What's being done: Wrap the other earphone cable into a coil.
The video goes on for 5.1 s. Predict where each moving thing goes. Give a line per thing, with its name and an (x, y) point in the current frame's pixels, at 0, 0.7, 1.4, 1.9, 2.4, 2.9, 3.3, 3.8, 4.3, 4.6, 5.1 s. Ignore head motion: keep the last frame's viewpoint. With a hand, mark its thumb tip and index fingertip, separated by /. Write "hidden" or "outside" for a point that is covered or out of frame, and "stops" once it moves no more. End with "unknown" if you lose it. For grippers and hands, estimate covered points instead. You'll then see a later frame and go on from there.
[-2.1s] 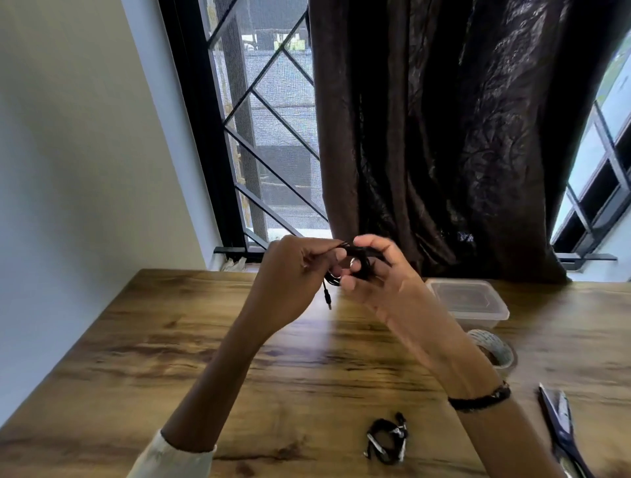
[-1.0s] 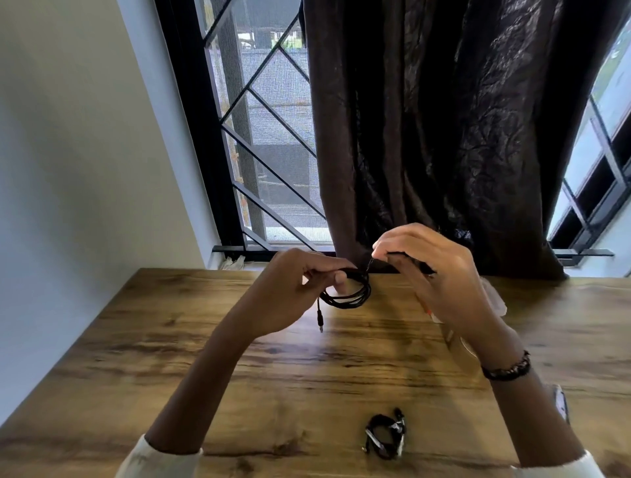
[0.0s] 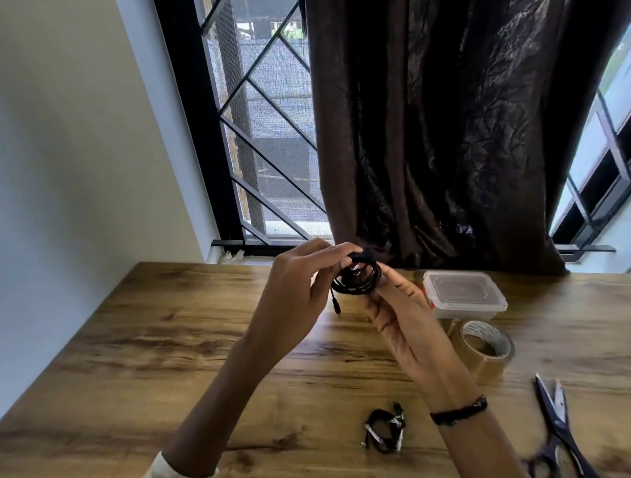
black earphone cable: (356, 274) (359, 278) (354, 285) (349, 284) (350, 291) (351, 305) (362, 294) (362, 292) (371, 300) stops
left hand: (338, 254)/(357, 241) (343, 261)/(350, 247) (344, 263)/(353, 252) (337, 261)/(354, 252) (347, 274)/(359, 250) (359, 285)/(369, 276) (364, 278)/(364, 267) (355, 269)/(360, 266) (358, 282)/(362, 270) (354, 281)/(359, 268) (357, 286)/(365, 272)
right hand: (371, 274)/(357, 259) (379, 269)/(361, 265) (377, 284)/(368, 262) (374, 285)/(356, 268) (375, 279)/(364, 268) (386, 263)/(372, 252) (365, 288)/(354, 274) (379, 289)/(364, 279) (380, 296)/(362, 284) (371, 317)/(369, 270) (363, 323)/(365, 284)

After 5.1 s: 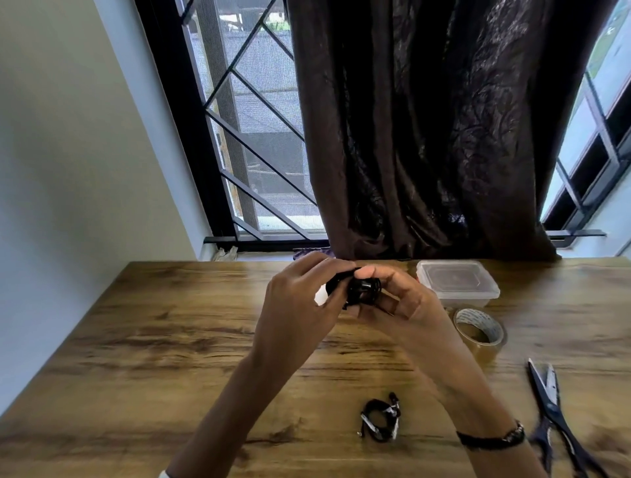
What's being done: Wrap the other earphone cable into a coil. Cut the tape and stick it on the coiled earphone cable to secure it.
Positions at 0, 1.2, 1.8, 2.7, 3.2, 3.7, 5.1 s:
black earphone cable: (358, 289) (352, 295) (346, 313) (338, 385) (331, 395) (329, 396) (349, 396)
brown tape roll: (478, 333) (478, 333) (478, 333) (478, 333) (478, 333) (478, 333) (596, 297)
left hand: (346, 278)/(353, 263) (350, 283)/(349, 269) (347, 299)/(353, 287) (328, 383)/(331, 377) (319, 391)/(318, 375) (321, 392)/(316, 372) (441, 330)/(436, 318)
right hand: (352, 314)/(353, 275) (385, 274)/(378, 266) (364, 313)/(364, 305) (351, 384)/(348, 380) (339, 389)/(341, 381) (334, 396)/(339, 378) (467, 337)/(460, 326)

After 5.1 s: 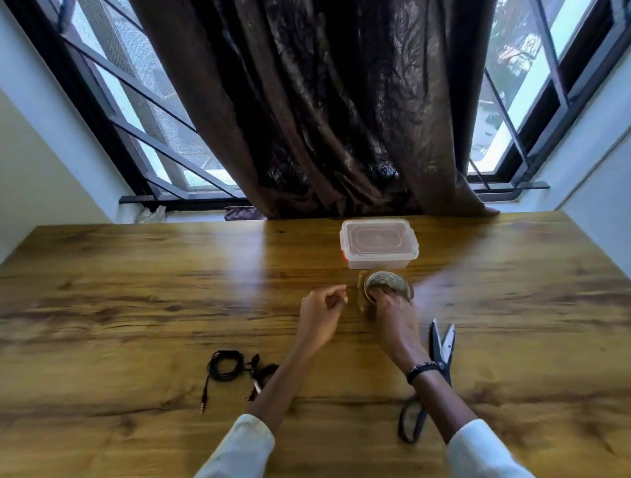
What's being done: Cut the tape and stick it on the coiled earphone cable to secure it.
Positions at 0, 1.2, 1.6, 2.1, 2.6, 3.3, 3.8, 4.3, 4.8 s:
brown tape roll: (385, 292) (336, 373) (336, 373) (338, 372) (339, 375) (345, 383) (347, 391) stops
black-handled scissors: (441, 363) (441, 363) (441, 363) (441, 363) (441, 363) (441, 363) (439, 372) (442, 377) (417, 377)
left hand: (345, 295)/(345, 282) (330, 331)/(333, 318) (333, 334)/(340, 323) (336, 334)/(343, 315) (339, 329)/(340, 327) (344, 323)/(345, 324) (353, 347)/(356, 348) (350, 350)/(352, 351) (354, 351)/(356, 354)
right hand: (372, 301)/(368, 290) (340, 387)/(334, 369) (342, 388)/(334, 369) (342, 386)/(336, 367) (343, 398)/(341, 380) (348, 415)/(345, 392) (418, 399)/(446, 405) (439, 411)/(472, 406) (425, 410)/(445, 408)

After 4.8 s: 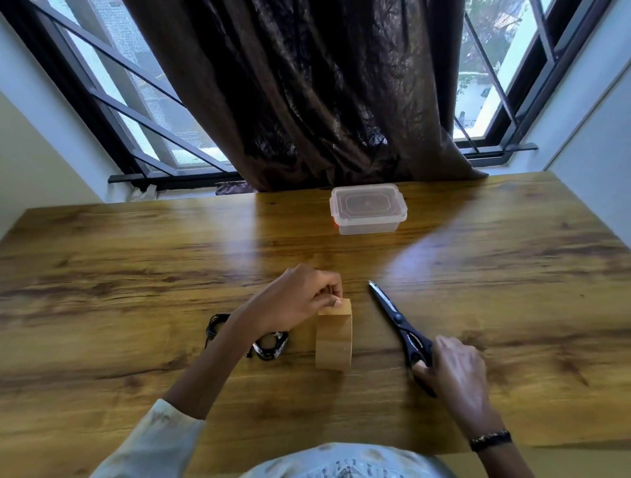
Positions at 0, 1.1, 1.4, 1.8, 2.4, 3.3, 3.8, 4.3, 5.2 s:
brown tape roll: (334, 339) (339, 338) (339, 339) (337, 341) (330, 343) (330, 343) (343, 325) stops
black-handled scissors: (406, 330) (411, 317) (389, 308) (384, 311) (384, 310) (386, 312) (392, 310) (401, 286) (403, 292)
cut strip of brown tape: hidden hidden hidden hidden hidden hidden (335, 258) (318, 275) (322, 255)
left hand: (342, 301)/(344, 303) (343, 300)/(342, 296) (345, 300)/(344, 297) (345, 301)/(343, 298) (342, 302)/(343, 301) (347, 298)/(345, 297) (335, 260)/(340, 260) (314, 271)/(324, 277) (319, 255)/(329, 255)
right hand: (413, 357)/(432, 354) (448, 352)/(442, 321) (427, 339)/(420, 309) (421, 343)/(419, 313) (422, 347)/(424, 317) (422, 332)/(422, 311) (432, 332)/(434, 318) (418, 320)/(431, 324) (369, 299)/(365, 293)

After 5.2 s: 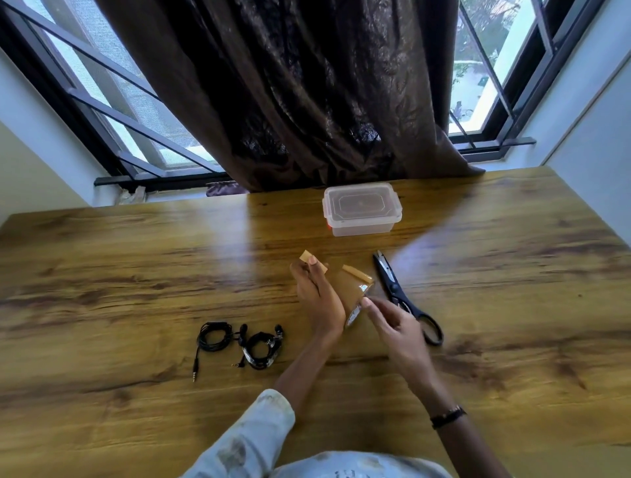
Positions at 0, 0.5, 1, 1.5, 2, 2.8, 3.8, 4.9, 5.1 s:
black earphone cable: (215, 336) (215, 336) (215, 336) (215, 336) (215, 336) (215, 336) (209, 340) (151, 311) (155, 300)
brown tape roll: (354, 295) (346, 281) (350, 289) stops
cut strip of brown tape: (314, 261) (296, 269) (272, 265) (262, 285) (226, 305) (206, 315) (220, 301) (168, 245) (179, 222)
left hand: (311, 261)/(321, 261) (295, 265)/(293, 267) (268, 267)/(277, 266) (257, 287)/(283, 282) (219, 307)/(244, 299) (185, 305)/(191, 300) (217, 329)/(219, 320) (171, 298)/(176, 268) (167, 300)/(174, 273)
right hand: (363, 307)/(359, 299) (330, 294)/(336, 272) (323, 306)/(327, 286) (285, 301)/(282, 289) (227, 319)/(225, 314) (210, 311)/(219, 309) (225, 298)/(227, 289) (170, 254)/(177, 246) (182, 240)/(189, 235)

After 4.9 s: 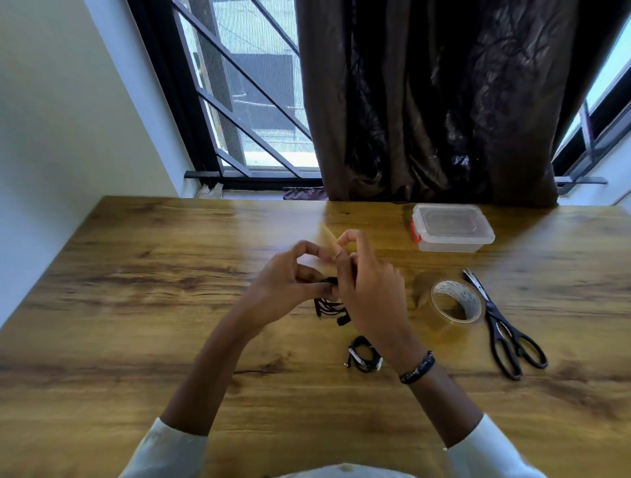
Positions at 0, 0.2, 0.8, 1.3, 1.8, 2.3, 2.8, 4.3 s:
black earphone cable: (330, 299) (340, 288) (344, 287) (337, 291) (337, 297) (331, 283) stops
cut strip of brown tape: (332, 239) (353, 218) (348, 244) (337, 264) (341, 258) (343, 228) (340, 258) (339, 274)
left hand: (340, 289)/(332, 262) (339, 290)/(334, 266) (347, 283)/(328, 258) (341, 288)/(329, 257) (343, 292)/(332, 265) (344, 282)/(323, 254) (343, 286)/(329, 247) (332, 270)/(330, 248)
right hand: (337, 248)/(337, 241) (356, 236)/(357, 231) (357, 241)/(350, 233) (347, 262)/(328, 243) (353, 253)/(342, 237) (360, 228)/(352, 219) (346, 257)/(331, 232) (354, 261)/(333, 219)

